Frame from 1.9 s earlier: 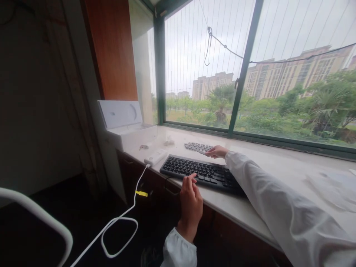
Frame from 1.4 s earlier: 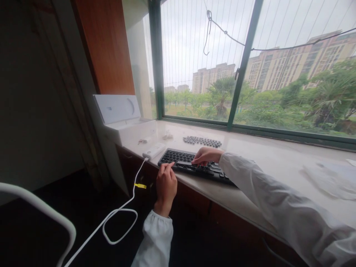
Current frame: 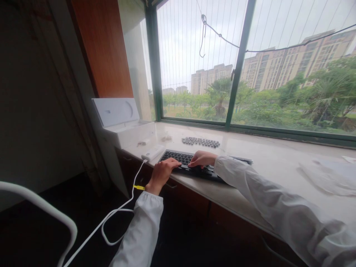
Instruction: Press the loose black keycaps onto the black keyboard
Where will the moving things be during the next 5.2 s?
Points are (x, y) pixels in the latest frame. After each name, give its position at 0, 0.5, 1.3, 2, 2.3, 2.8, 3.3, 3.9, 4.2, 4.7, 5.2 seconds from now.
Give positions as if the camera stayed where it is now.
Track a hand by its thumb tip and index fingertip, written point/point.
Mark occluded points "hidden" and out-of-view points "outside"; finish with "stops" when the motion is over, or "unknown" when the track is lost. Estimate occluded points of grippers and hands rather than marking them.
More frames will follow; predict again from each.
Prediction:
right hand: (187, 168)/(191, 168) (186, 169)/(193, 169) (186, 169)/(194, 169) (187, 168)/(193, 169) (191, 168)/(190, 166) (193, 170)/(189, 167) stops

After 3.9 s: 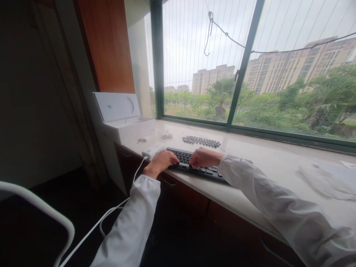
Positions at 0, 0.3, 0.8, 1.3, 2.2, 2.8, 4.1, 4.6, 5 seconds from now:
left hand: (176, 162)/(179, 163) (177, 162)/(179, 164) (176, 164)/(181, 165) (174, 164)/(181, 164) (180, 171)/(188, 165) (181, 165)/(188, 163) (174, 167)/(184, 160) (172, 166)/(180, 162) (173, 166)/(177, 162)
right hand: (195, 168)/(191, 166) (195, 167)/(192, 168) (197, 167)/(195, 173) (197, 167)/(195, 172) (193, 168)/(191, 167) (191, 168)/(191, 166) (191, 169)/(191, 167) (186, 167)/(182, 164) (186, 165)/(186, 170)

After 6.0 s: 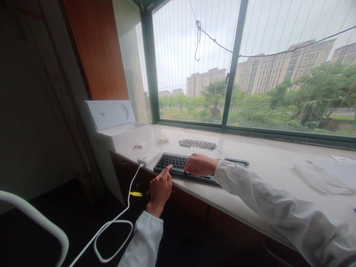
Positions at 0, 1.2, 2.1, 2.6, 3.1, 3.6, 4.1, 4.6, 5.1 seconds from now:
small black keycap: hidden hidden hidden (184, 142) (174, 156) (169, 168) stops
left hand: (168, 173)/(172, 166) (193, 178)/(198, 178) (189, 180)/(193, 183) (188, 178)/(192, 181) (168, 173)/(173, 175) (162, 173)/(166, 166) (164, 174)/(167, 165) stops
right hand: (192, 169)/(187, 172) (204, 147)/(201, 148) (190, 147)/(191, 146) (183, 145)/(184, 143) (176, 159)/(175, 155) (171, 169)/(172, 167) stops

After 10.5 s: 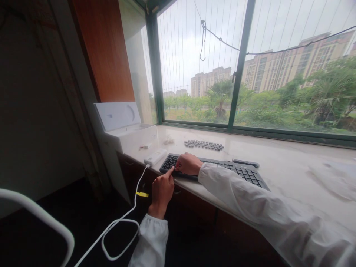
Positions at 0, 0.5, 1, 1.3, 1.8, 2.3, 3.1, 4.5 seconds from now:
left hand: (170, 176)/(172, 167) (171, 176)/(172, 167) (171, 175)/(173, 167) (170, 176)/(174, 167) (170, 176)/(173, 167) (171, 175)/(173, 167) (170, 176)/(173, 168) (163, 173)/(162, 172)

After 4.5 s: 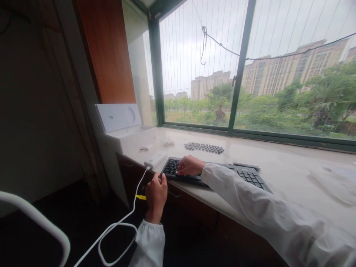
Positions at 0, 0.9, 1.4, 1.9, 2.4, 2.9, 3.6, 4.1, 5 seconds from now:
left hand: (163, 175)/(163, 174) (177, 181)/(180, 176) (176, 181)/(180, 176) (176, 181)/(179, 176) (176, 182)/(179, 176) (176, 181)/(179, 176) (176, 181)/(179, 175) (177, 182)/(179, 175) (176, 180)/(175, 170)
right hand: (178, 174)/(179, 174) (181, 178)/(180, 178) (180, 178)/(180, 177) (180, 178)/(181, 177) (180, 178)/(180, 176) (181, 179)/(180, 176) (181, 178)/(181, 182) (182, 181)/(179, 182) (187, 179)/(178, 179)

